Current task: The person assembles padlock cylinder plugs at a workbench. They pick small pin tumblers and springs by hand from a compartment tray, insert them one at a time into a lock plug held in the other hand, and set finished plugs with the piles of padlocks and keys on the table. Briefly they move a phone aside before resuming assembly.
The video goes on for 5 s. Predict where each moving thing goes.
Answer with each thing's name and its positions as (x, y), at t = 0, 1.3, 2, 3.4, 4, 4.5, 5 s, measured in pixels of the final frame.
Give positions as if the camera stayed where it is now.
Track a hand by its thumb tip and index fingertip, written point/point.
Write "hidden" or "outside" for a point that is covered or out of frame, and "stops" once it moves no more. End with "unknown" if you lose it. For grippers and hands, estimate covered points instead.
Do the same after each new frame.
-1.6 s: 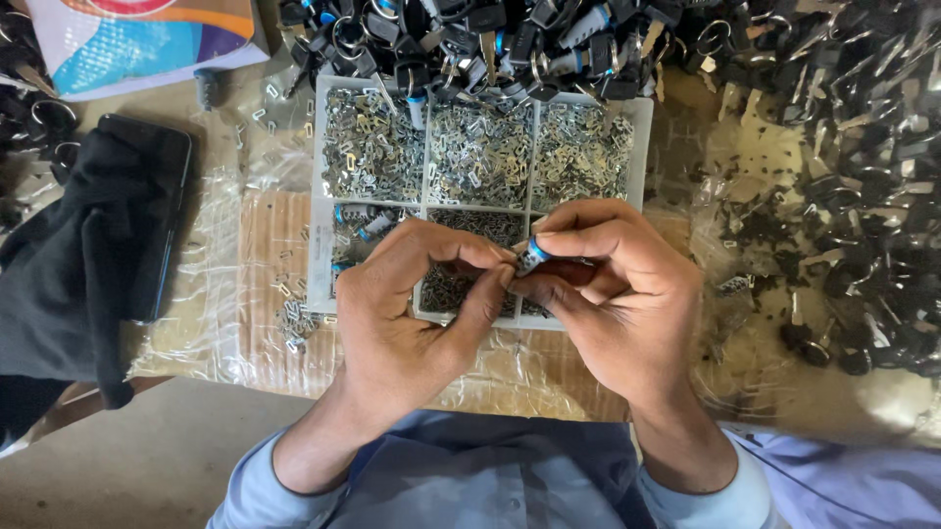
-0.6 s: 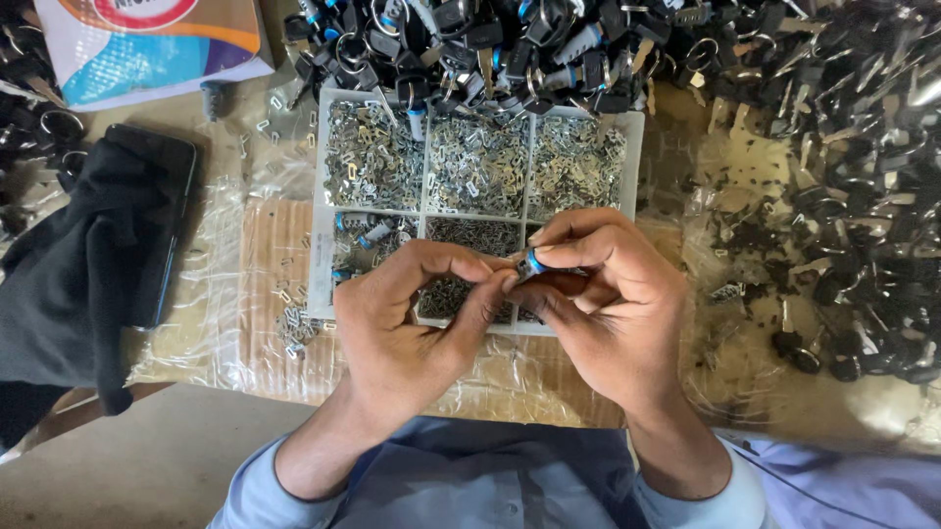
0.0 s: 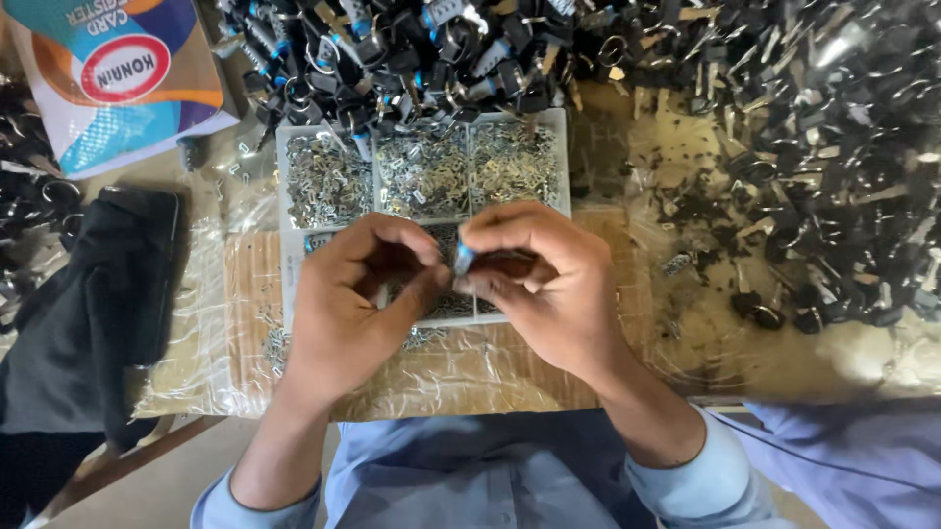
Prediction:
grey lock plug with blue cap: (463, 260) (463, 242) (465, 256) (607, 496) (720, 421) (646, 327) (573, 450)
pair of black-headed keys on a ring: hidden hidden hidden hidden (639, 386) (593, 361) (593, 361)
left hand: (435, 280)/(422, 255) (427, 266)/(425, 247) (435, 268)/(426, 256) (788, 236)/(798, 225) (577, 416)/(585, 393) (523, 380)/(534, 335) (501, 408)/(509, 364)
right hand: (465, 279)/(473, 245) (465, 263)/(469, 221) (468, 273)/(476, 247) (593, 525)/(616, 489) (690, 426)/(737, 390) (632, 348)/(666, 322) (562, 472)/(583, 427)

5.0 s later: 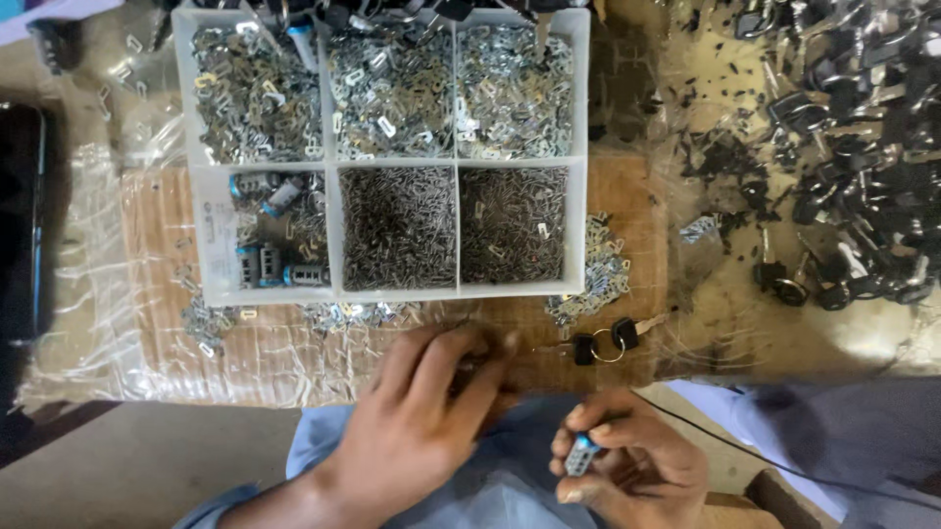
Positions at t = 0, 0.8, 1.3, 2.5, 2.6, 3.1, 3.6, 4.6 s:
grey lock plug with blue cap: (581, 454) (530, 444) (498, 438) (593, 438) (584, 438) (564, 454) (515, 429) (465, 446)
left hand: (495, 406)/(509, 353) (443, 473)/(437, 453) (409, 414)/(408, 384) (532, 381)/(532, 325) (542, 382)/(545, 308) (477, 409)/(478, 376) (483, 442)/(488, 432) (417, 402)/(399, 344)
right hand: (565, 477)/(595, 428) (474, 478)/(477, 441) (485, 462)/(500, 413) (579, 467)/(600, 418) (577, 469)/(599, 419) (543, 475)/(568, 426) (501, 459)/(517, 404) (452, 468)/(462, 413)

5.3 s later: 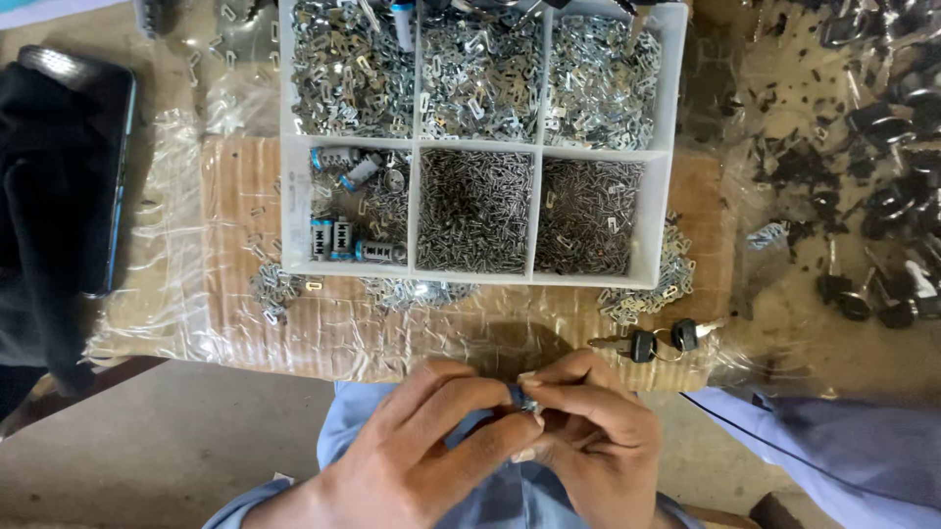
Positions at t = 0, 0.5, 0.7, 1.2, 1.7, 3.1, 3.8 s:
grey lock plug with blue cap: (531, 413) (516, 424) (521, 421) (539, 432) (571, 431) (573, 416) (714, 409)
pair of black-headed keys on a ring: (665, 341) (665, 341) (665, 341) (665, 341) (665, 341) (665, 341) (522, 438)
left hand: (497, 445)/(510, 420) (370, 360)/(316, 306) (372, 359)/(298, 291) (390, 382)/(391, 371) (547, 443)/(559, 435) (543, 450)/(552, 438) (588, 438)/(577, 405)
right hand: (517, 444)/(529, 394) (504, 451)/(515, 397) (509, 451)/(522, 399) (533, 459)/(545, 402) (562, 460)/(579, 409) (563, 446)/(582, 404) (683, 416)/(713, 389)

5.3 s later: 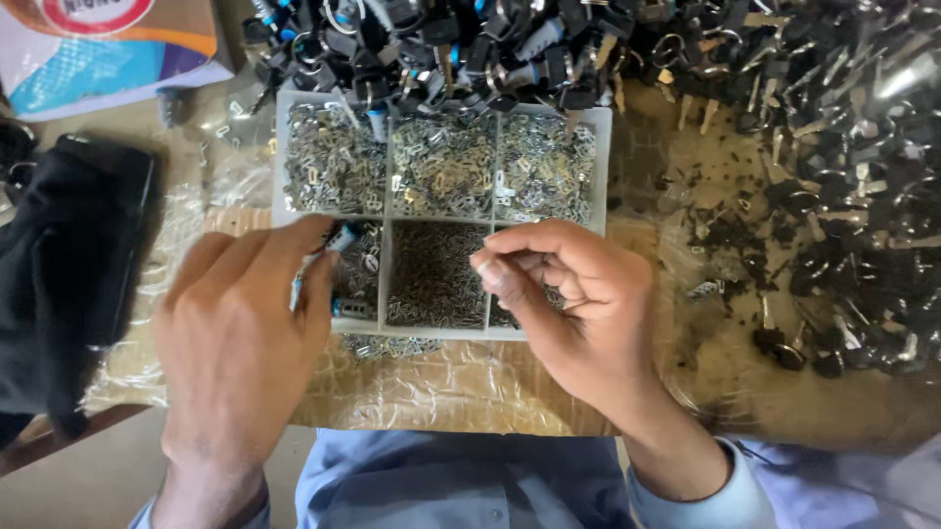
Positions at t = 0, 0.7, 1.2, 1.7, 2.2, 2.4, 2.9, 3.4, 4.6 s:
grey lock plug with blue cap: (338, 240) (514, 227) (500, 261) (502, 247) (486, 263) (485, 266) (492, 272) (571, 339) (536, 490)
black smartphone: (106, 238) (106, 238) (106, 238) (106, 238) (106, 238) (106, 238) (106, 238) (100, 227) (63, 313)
black cloth: (44, 294) (44, 294) (44, 294) (44, 294) (44, 294) (44, 294) (44, 294) (37, 214) hidden
left hand: (335, 247)/(336, 222) (435, 285)/(425, 266) (444, 266)/(437, 249) (451, 272)/(441, 258) (450, 271)/(441, 249) (451, 269)/(439, 253) (461, 256)/(440, 246) (176, 262)/(100, 198) (160, 376)/(123, 344)
right hand: (502, 274)/(499, 250) (518, 248)/(515, 201) (516, 242)/(494, 230) (478, 274)/(482, 206) (486, 281)/(490, 231) (489, 284)/(485, 240) (489, 287)/(496, 251) (547, 363)/(572, 303) (528, 514)/(540, 476)

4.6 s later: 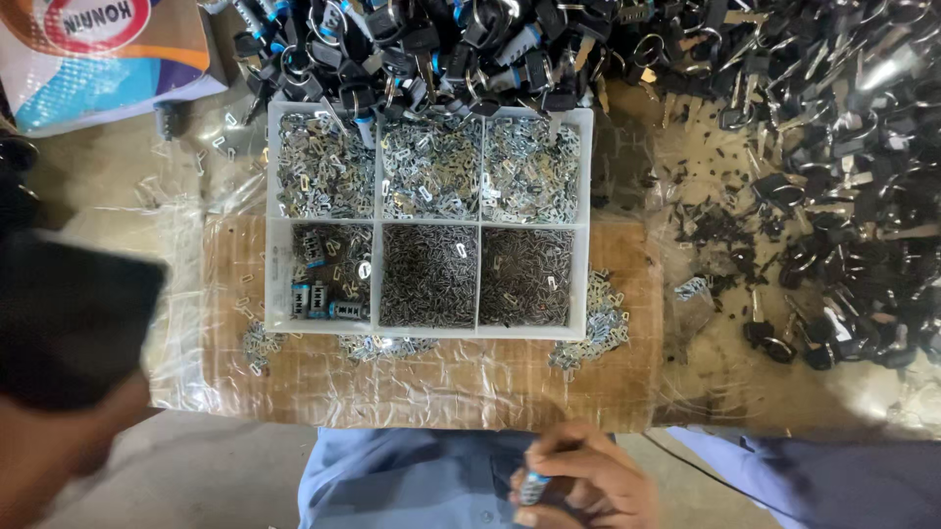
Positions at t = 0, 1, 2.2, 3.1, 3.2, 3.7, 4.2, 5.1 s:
grey lock plug with blue cap: (534, 486) hidden (494, 291) (464, 258) (467, 258) (463, 271) (466, 273) (472, 265)
black smartphone: (73, 323) outside (869, 300) stops
left hand: (167, 382)/(131, 351) outside/(927, 348) (436, 295)/(428, 282) (417, 263)/(402, 266) (418, 267)/(405, 257) (434, 275)/(402, 273) (439, 276)/(408, 281) (442, 265)/(423, 249)
right hand: (527, 510)/(537, 472) outside (495, 319)/(504, 261) (469, 285)/(476, 232) (469, 284)/(474, 231) (466, 291)/(479, 258) (467, 289)/(484, 261) (469, 291)/(484, 251)

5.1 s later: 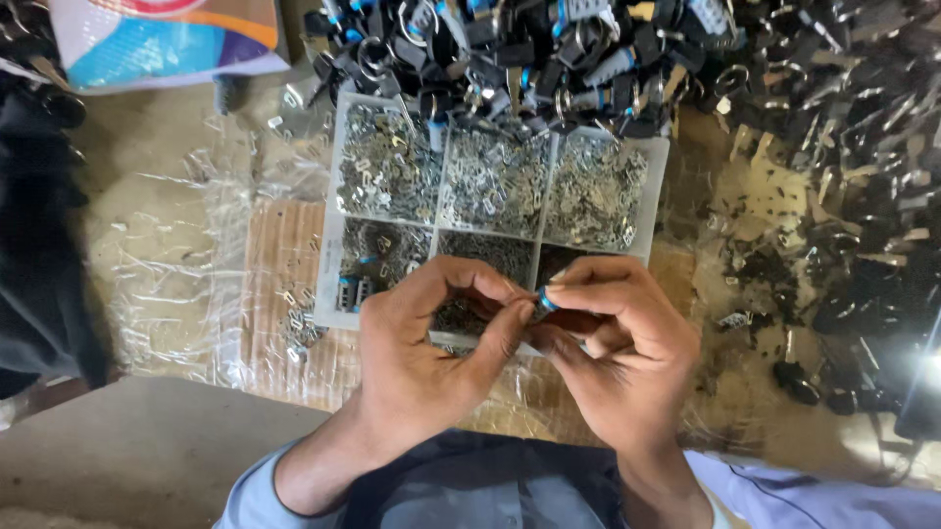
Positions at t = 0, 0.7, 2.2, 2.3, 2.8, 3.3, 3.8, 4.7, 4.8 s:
grey lock plug with blue cap: (543, 301) (542, 302) (550, 310) (551, 313) (555, 299) (558, 310) (565, 333) (656, 520) (680, 508)
pair of black-headed keys on a ring: hidden hidden hidden hidden hidden hidden hidden (873, 445) (609, 498)
left hand: (519, 304)/(504, 287) (497, 297)/(499, 282) (523, 310)/(516, 295) (522, 315)/(518, 302) (499, 309)/(496, 296) (524, 316)/(514, 302) (512, 335)/(502, 313) (788, 419)/(787, 396) (597, 517)/(609, 503)
right hand: (534, 325)/(559, 292) (533, 325)/(563, 288) (539, 329)/(568, 302) (539, 332)/(568, 310) (551, 322)/(572, 281) (549, 328)/(575, 303) (565, 362)/(592, 323) outside/(672, 513) (664, 528)/(701, 498)

